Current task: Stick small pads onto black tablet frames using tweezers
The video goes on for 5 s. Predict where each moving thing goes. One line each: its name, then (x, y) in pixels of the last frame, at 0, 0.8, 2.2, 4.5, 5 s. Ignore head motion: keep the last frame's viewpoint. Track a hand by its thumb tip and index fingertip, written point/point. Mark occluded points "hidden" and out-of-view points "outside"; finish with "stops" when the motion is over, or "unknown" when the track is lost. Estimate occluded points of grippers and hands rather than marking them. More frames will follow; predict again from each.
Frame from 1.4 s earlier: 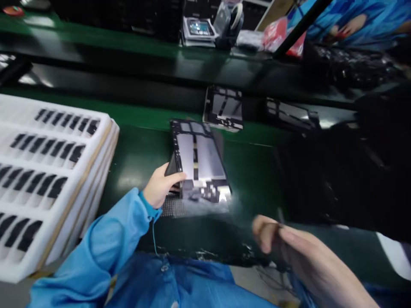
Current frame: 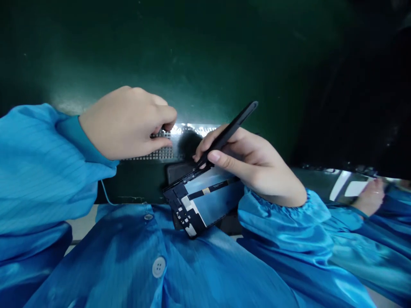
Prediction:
black tweezers: (226, 135) (229, 191) (243, 187) (282, 151) (285, 151)
left hand: (164, 142)/(160, 132) (169, 139)/(157, 127) (175, 137)/(158, 127) (167, 140)/(165, 134) unknown
right hand: (204, 152)/(202, 150) (199, 190)/(206, 182) (206, 182)/(215, 177) (246, 158)/(253, 148) (251, 153)/(257, 146)

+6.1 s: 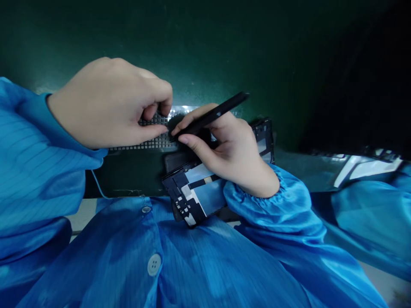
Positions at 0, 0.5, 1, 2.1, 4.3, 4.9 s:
black tweezers: (211, 116) (316, 140) (292, 136) (335, 182) hidden hidden
black tablet frame: (215, 178) (215, 178) (215, 178) (230, 172) hidden hidden
left hand: (160, 131)/(150, 113) (170, 127)/(149, 103) (171, 129)/(148, 108) (209, 187)/(183, 152) unknown
right hand: (177, 138)/(177, 130) (278, 135)/(284, 133) (252, 135)/(257, 129) (303, 175)/(301, 178) unknown

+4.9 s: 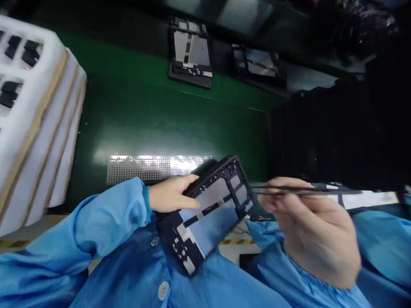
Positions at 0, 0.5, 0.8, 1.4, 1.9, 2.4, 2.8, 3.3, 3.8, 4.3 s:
black tweezers: (302, 190) (189, 145) (188, 144) (197, 194) (188, 150) (185, 147) (205, 190) (191, 148) (197, 146) (231, 173)
black tablet frame: (153, 129) (190, 196) stops
right hand: (286, 188)/(275, 184) (172, 157)/(174, 153) (170, 156)/(175, 152) (179, 197)/(180, 192) (173, 163)/(176, 158) (170, 159)/(178, 156) (187, 192)/(188, 187) (174, 166)/(177, 160) (184, 157)/(188, 155) (210, 173)/(212, 170)

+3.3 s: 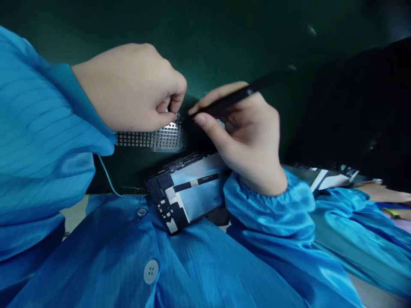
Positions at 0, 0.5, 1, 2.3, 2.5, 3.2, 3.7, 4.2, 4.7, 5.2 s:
black tweezers: (239, 94) (262, 87) (286, 155) (318, 112) (306, 139) (315, 138) (230, 100) (227, 100) (307, 199) (300, 206)
black tablet frame: (198, 185) (198, 185) (198, 185) (198, 185) (198, 185) (198, 185) (198, 185) (198, 185) (223, 175) (217, 172)
left hand: (165, 113)/(161, 114) (163, 110)/(160, 114) (195, 109)/(160, 112) (194, 109)/(163, 117) (186, 113)/(161, 113) (176, 117)/(161, 108) (174, 116)/(158, 112) (212, 121)/(160, 109) (196, 201)/(174, 149) (193, 197)/(171, 160)
right hand: (191, 128)/(197, 118) (221, 112)/(224, 109) (243, 147)/(250, 143) (258, 119)/(259, 119) (260, 138)/(266, 136) (261, 136)/(265, 134) (189, 118)/(190, 113) (188, 122)/(190, 116) (278, 192)/(280, 191) (264, 196)/(274, 195)

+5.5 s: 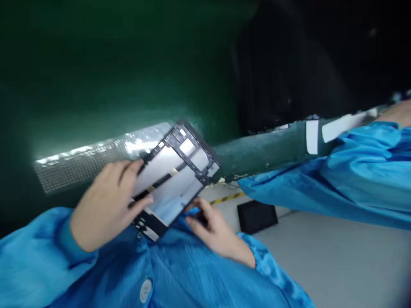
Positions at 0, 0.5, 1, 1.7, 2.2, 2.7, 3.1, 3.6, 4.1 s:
black tweezers: (200, 217) outside (183, 36) (248, 171) (151, 119) (125, 133) (143, 141) (149, 172) (125, 137)
black tablet frame: (170, 178) outside outside outside outside hidden hidden hidden hidden
black tablet frame: hidden hidden outside (103, 120) (171, 180) stops
left hand: (156, 200)/(146, 164) (36, 91)/(33, 80) (51, 104)/(61, 100) (74, 130)/(92, 126) (117, 154)/(116, 154) (114, 153)/(112, 155) stops
right hand: (192, 215)/(191, 208) outside outside (259, 149)/(229, 164) (133, 147)/(131, 133) (116, 154)/(113, 150) (132, 162)/(127, 151) (137, 182)/(126, 174) (111, 159)/(116, 152)

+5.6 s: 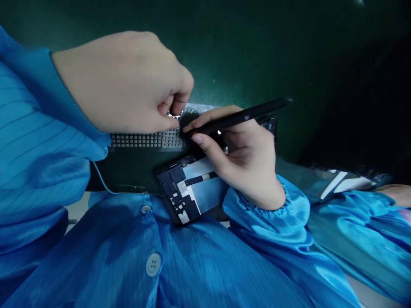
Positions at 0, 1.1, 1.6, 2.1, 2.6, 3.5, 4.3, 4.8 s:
black tweezers: (236, 118) (318, 148) (235, 122) (239, 123) (325, 143) (229, 132) (314, 198) (327, 232)
black tablet frame: (209, 178) (209, 178) (209, 178) (209, 178) (209, 178) (209, 178) (217, 165) (220, 165)
left hand: (175, 117)/(160, 111) (177, 121)/(154, 101) (165, 115)/(160, 112) (179, 114)/(159, 110) (186, 117)/(155, 103) (169, 110)/(157, 108) (208, 191)/(189, 148) (211, 191)/(199, 137)
right hand: (191, 136)/(188, 130) (262, 139)/(269, 133) (194, 141)/(193, 136) (197, 142)/(194, 138) (270, 134)/(280, 132) (190, 145)/(188, 139) (279, 187)/(289, 186) (287, 207)/(282, 208)

